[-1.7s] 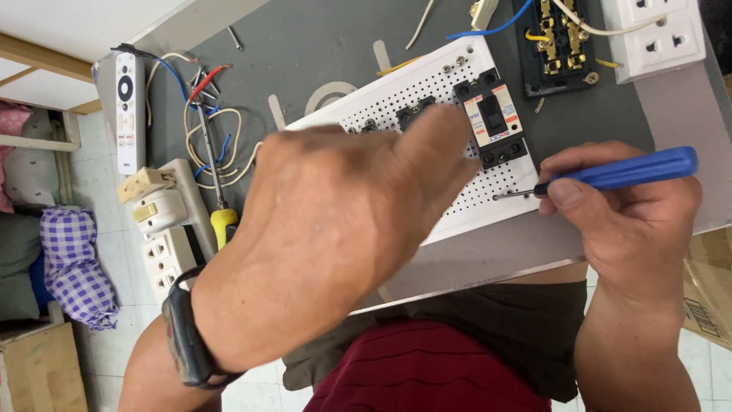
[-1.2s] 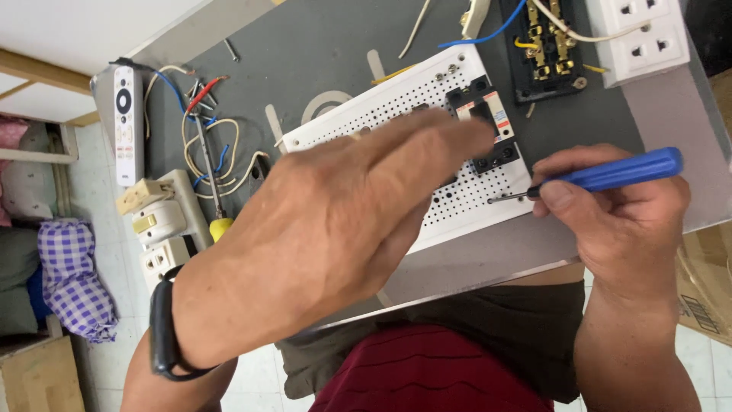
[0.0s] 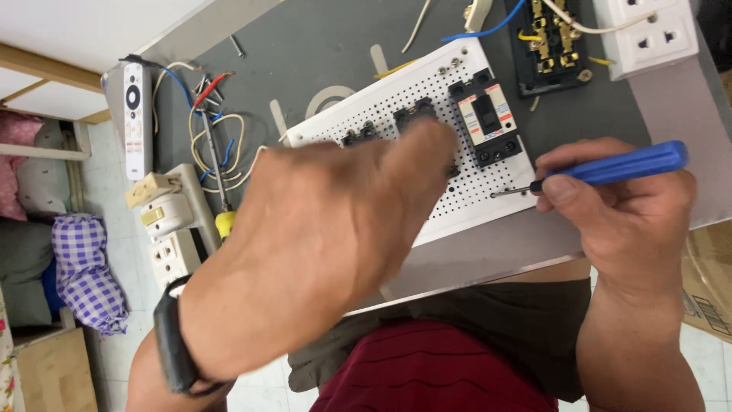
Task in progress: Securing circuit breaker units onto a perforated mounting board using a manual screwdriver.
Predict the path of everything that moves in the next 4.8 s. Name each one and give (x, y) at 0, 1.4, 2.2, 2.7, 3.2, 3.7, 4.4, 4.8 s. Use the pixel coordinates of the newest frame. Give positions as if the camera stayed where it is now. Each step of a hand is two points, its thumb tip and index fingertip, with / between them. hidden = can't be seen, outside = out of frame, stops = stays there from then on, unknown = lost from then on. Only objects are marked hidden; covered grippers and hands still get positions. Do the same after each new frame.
left hand: (430, 164)/(416, 164) (390, 165)/(405, 151) (392, 177)/(439, 153) (440, 156)/(420, 122) (421, 177)/(445, 107) (406, 187)/(459, 141) (404, 165)/(439, 132) (404, 180)/(444, 138)

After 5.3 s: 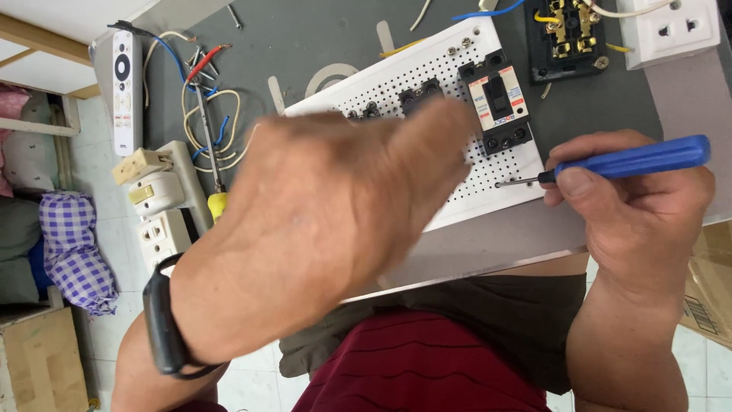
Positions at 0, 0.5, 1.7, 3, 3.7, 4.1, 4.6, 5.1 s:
left hand: (449, 153)/(441, 140) (475, 142)/(425, 111) (408, 153)/(429, 141) (483, 164)/(421, 134) (465, 148)/(400, 144) (453, 143)/(415, 145) (444, 149)/(453, 129) (451, 143)/(423, 116)

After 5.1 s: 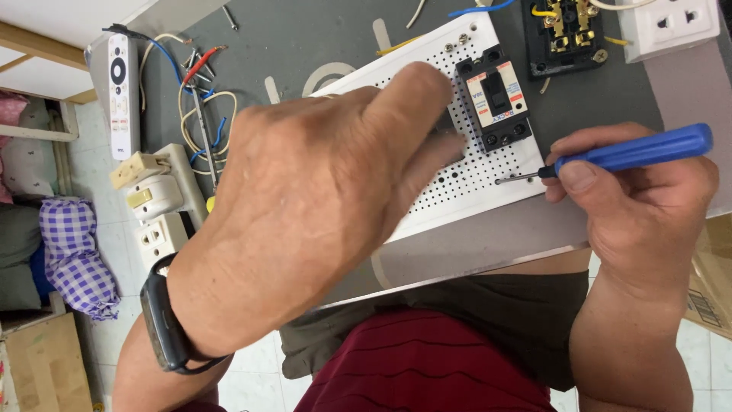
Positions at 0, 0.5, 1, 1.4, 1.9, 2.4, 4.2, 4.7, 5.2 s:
slim blue-handled screwdriver: (618, 156) (617, 156) (617, 155) (617, 155) (616, 155) (618, 156) (580, 157) (595, 152) (615, 144)
left hand: (451, 138)/(422, 112) (408, 141)/(435, 139) (454, 142)/(438, 106) (445, 139)/(430, 116) (408, 148)/(438, 141) (452, 151)/(455, 108) (461, 158)/(477, 90) (429, 179)/(419, 193) (437, 164)/(437, 115)
right hand: (561, 159)/(561, 150) (560, 160)/(560, 150) (559, 160)/(559, 150) (559, 158)/(558, 153) (557, 159)/(558, 152) (558, 160)/(560, 152) (579, 163)/(571, 148) (332, 58)/(341, 25) (579, 150)/(574, 135)

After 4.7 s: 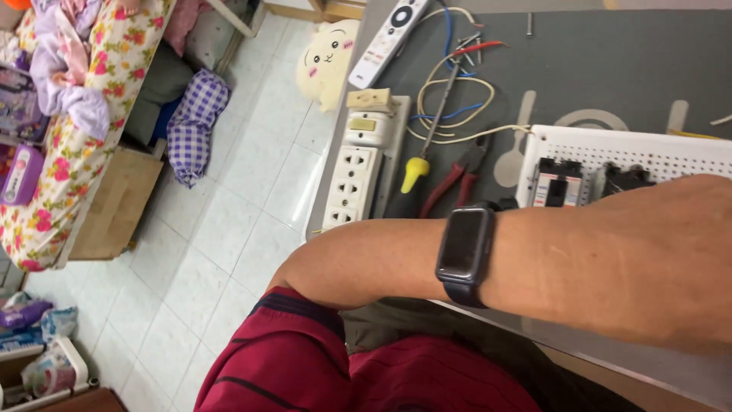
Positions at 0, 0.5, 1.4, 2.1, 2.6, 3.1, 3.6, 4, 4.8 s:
left hand: (715, 296)/(698, 302) outside outside outside outside outside outside outside outside
right hand: (600, 120)/(628, 96) outside outside outside outside stops

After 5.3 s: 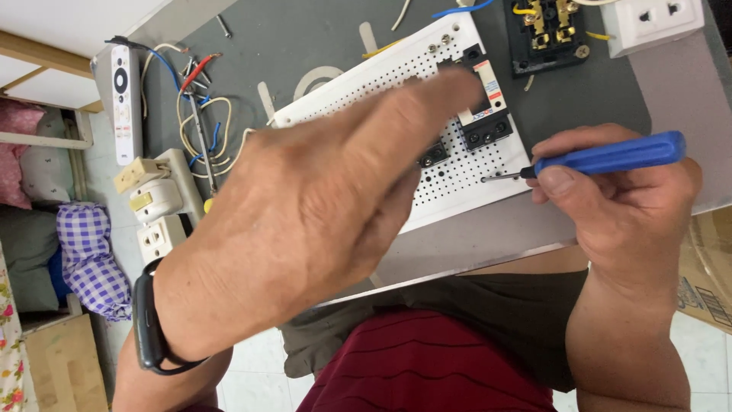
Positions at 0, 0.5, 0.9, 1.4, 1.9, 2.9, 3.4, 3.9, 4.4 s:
short dark blue screwdriver: hidden hidden hidden (368, 155) (370, 151) (370, 159) (370, 163) (400, 184) (398, 178)
left hand: (394, 159)/(458, 88) (388, 160)/(465, 92) (394, 159)/(454, 80) (424, 136)/(405, 61) (427, 139)/(411, 55) (404, 166)/(452, 85) (422, 144)/(407, 71) (449, 173)/(440, 105) (443, 169)/(434, 106)

